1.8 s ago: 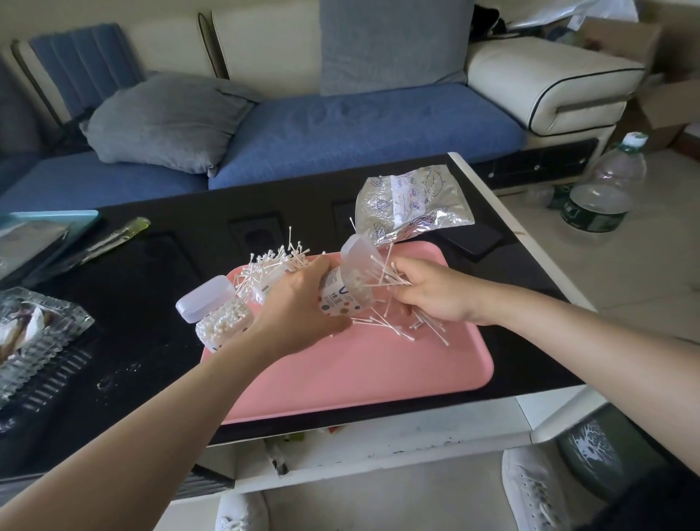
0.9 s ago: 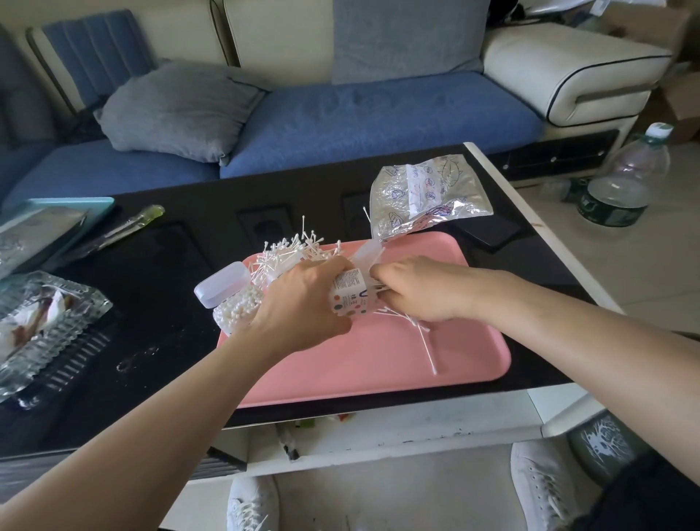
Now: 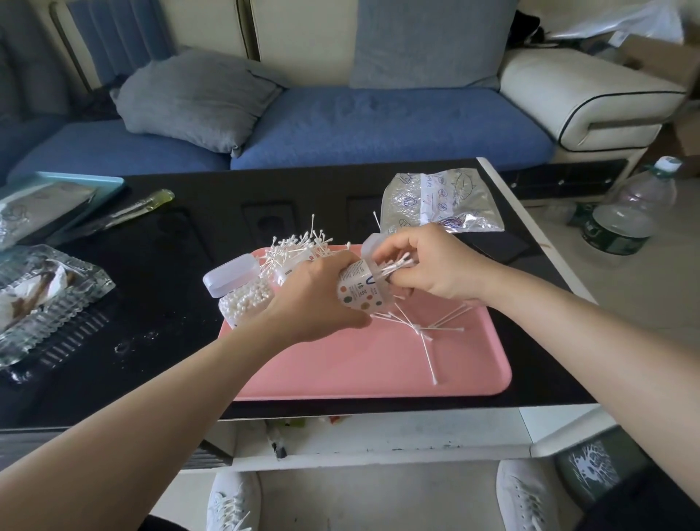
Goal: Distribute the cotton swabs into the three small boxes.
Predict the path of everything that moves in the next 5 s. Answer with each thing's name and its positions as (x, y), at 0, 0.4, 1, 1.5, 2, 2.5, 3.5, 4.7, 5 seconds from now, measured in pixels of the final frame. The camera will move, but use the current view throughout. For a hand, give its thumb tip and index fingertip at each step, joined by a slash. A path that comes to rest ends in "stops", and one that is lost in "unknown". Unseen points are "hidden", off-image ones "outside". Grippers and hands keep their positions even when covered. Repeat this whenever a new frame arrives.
small dotted plastic box with flip lid: (361, 286) (356, 283) (356, 282) (358, 279) (363, 276) (370, 282) (358, 260) (361, 262) (373, 273)
bunch of white cotton swabs: (392, 267) (381, 258) (377, 264) (381, 266) hidden hidden hidden hidden hidden
left hand: (369, 319)/(363, 275) (361, 318)/(355, 274) (361, 317)/(356, 275) (364, 316)/(358, 270) (371, 311)/(361, 271) (380, 317)/(373, 275) (377, 291)/(356, 258) (374, 291)/(357, 258) (386, 299)/(373, 259)
right hand: (394, 283)/(369, 266) (395, 266)/(386, 255) (381, 265)/(378, 253) (388, 255)/(378, 255) (392, 219)/(373, 225) (401, 188)/(366, 191) (391, 243)/(399, 245) (401, 238)/(395, 223) (395, 234)/(390, 227)

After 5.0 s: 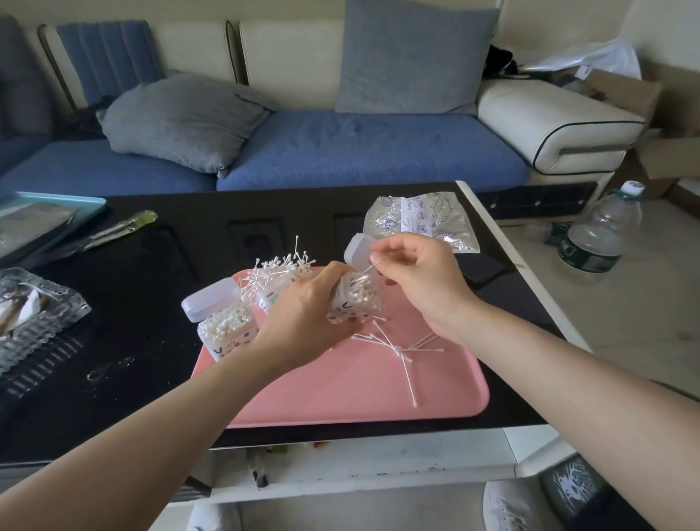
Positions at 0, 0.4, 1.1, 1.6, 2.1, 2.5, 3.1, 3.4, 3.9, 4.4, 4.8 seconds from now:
small dotted plastic box with flip lid: (353, 296) (340, 284) (327, 282) (326, 281) (308, 268) (292, 250) (283, 251) (294, 262) (320, 271) (320, 285) (322, 283)
bunch of white cotton swabs: hidden hidden hidden hidden hidden (325, 292) (323, 297) (339, 306) (364, 321) (356, 320) (378, 291)
left hand: (366, 321)/(353, 282) (357, 309)/(338, 282) (345, 310)/(329, 277) (341, 311)/(327, 272) (328, 295)/(303, 264) (316, 275)/(287, 247) (309, 278)/(286, 250) (316, 290)/(296, 259) (336, 303)/(319, 270) (336, 318)/(318, 282) (338, 311)/(317, 280)
right hand: (374, 258)/(369, 251) (361, 271)/(348, 249) (348, 317)/(332, 264) (356, 302)/(340, 259) (425, 341)/(410, 334) (343, 318)/(347, 309) (322, 320)/(318, 289) (349, 322)/(354, 312) (382, 351)/(383, 302) (369, 325)/(372, 320) (379, 302)/(369, 292)

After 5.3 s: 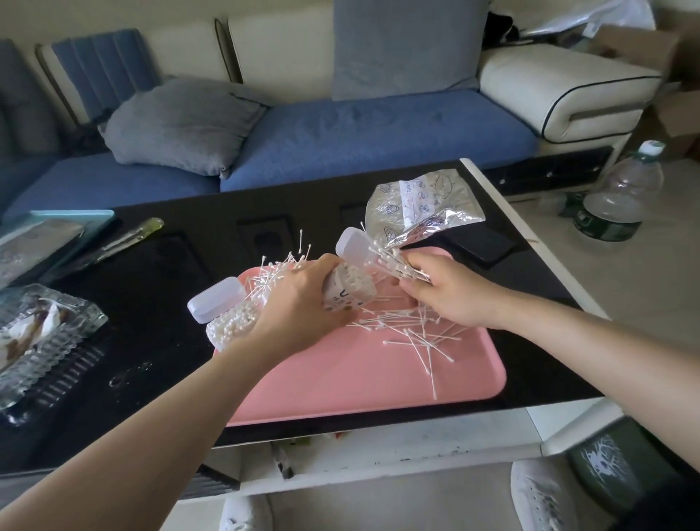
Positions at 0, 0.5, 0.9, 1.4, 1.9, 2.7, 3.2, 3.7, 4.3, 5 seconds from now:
small dotted plastic box with flip lid: (348, 287) (347, 294) (345, 298) (346, 300) (355, 306) (356, 314) (358, 306) (350, 296) (350, 293) (353, 297)
bunch of white cotton swabs: (394, 263) (382, 289) (371, 294) (375, 293) (383, 292) (373, 287) (371, 279) (369, 274) (374, 271) (376, 280)
left hand: (358, 313)/(347, 275) (356, 321)/(354, 278) (353, 326)/(351, 287) (354, 327)/(349, 298) (365, 331)/(353, 304) (364, 340)/(353, 307) (369, 331)/(354, 306) (365, 321)/(343, 299) (369, 318)/(346, 292) (370, 324)/(347, 298)
right hand: (400, 279)/(396, 282) (401, 297)/(403, 300) (397, 297)/(397, 299) (390, 297)/(398, 297) (400, 305)/(367, 281) (386, 294)/(367, 274) (374, 283)/(368, 288) (385, 274)/(382, 265) (389, 276)/(379, 244) (375, 285)/(359, 279)

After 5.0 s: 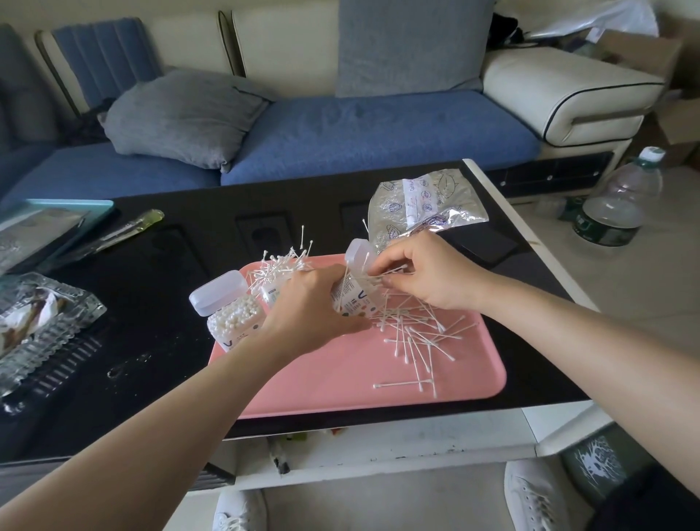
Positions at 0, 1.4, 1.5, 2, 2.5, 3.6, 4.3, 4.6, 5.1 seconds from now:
small dotted plastic box with flip lid: (355, 293) (363, 269) (370, 271) (375, 289) (373, 304) (381, 305) stops
bunch of white cotton swabs: (378, 277) (367, 243) (371, 245) (372, 272) hidden hidden hidden hidden hidden
left hand: (371, 320)/(348, 295) (382, 295)/(376, 278) (381, 291)/(385, 277) (389, 293)/(363, 253) (363, 264)/(361, 272) (364, 282)/(363, 283) (358, 271)/(360, 276) (362, 276)/(361, 279) (360, 277)/(354, 274)
right hand: (377, 282)/(362, 275) (389, 299)/(374, 234) (383, 298)/(374, 236) (381, 309)/(377, 260) (386, 313)/(370, 272) (396, 271)/(390, 264) (385, 270)/(379, 262) (374, 277)/(367, 274) (394, 306)/(371, 268)

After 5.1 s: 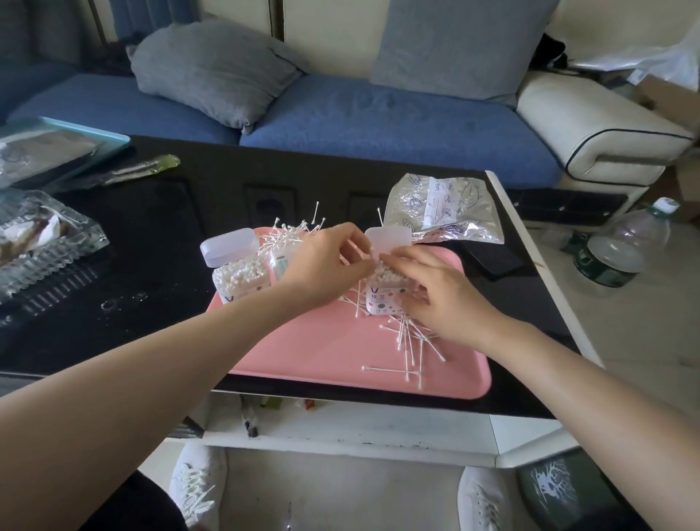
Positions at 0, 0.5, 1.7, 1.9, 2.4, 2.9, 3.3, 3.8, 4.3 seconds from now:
left hand: (370, 261)/(365, 257) (373, 273)/(379, 248) (393, 259)/(395, 251) (382, 246)/(378, 228) (408, 250)/(402, 248) (361, 246)/(371, 242) (364, 281)/(366, 265) (366, 282)/(368, 251) (364, 279)/(370, 251)
right hand: (398, 296)/(383, 255) (397, 283)/(392, 254) (392, 282)/(394, 233) (391, 284)/(388, 230) (394, 283)/(405, 215) (398, 273)/(395, 253) (390, 291)/(386, 260) (388, 293)/(373, 252) (392, 292)/(387, 246)

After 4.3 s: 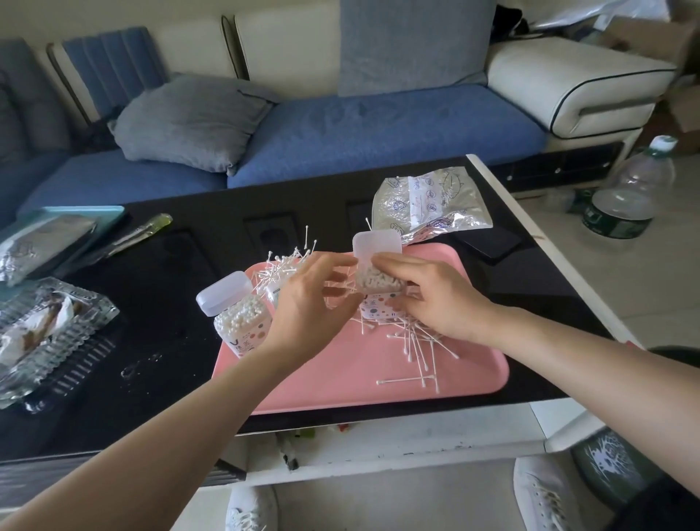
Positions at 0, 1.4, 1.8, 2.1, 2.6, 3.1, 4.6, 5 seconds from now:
small dotted plastic box with flip lid: (381, 296) (341, 266) (346, 276) (348, 279) (345, 287) (349, 284) (349, 292) (350, 291)
bunch of white cotton swabs: hidden (389, 309) (389, 309) (389, 305) (396, 293) (407, 265) (388, 288) (390, 274)
left hand: (358, 295)/(358, 266) (351, 284)/(331, 268) (353, 296)/(336, 277) (356, 298)/(344, 276) (353, 302)/(354, 273) (355, 299)/(344, 280) (362, 311)/(357, 281) (360, 311)/(355, 285)
right hand: (390, 301)/(375, 257) (397, 330)/(387, 290) (417, 311)/(378, 263) (384, 319)/(414, 302) (396, 303)/(405, 306) (406, 278)/(400, 284) (387, 304)/(390, 297) (382, 285)/(407, 298)

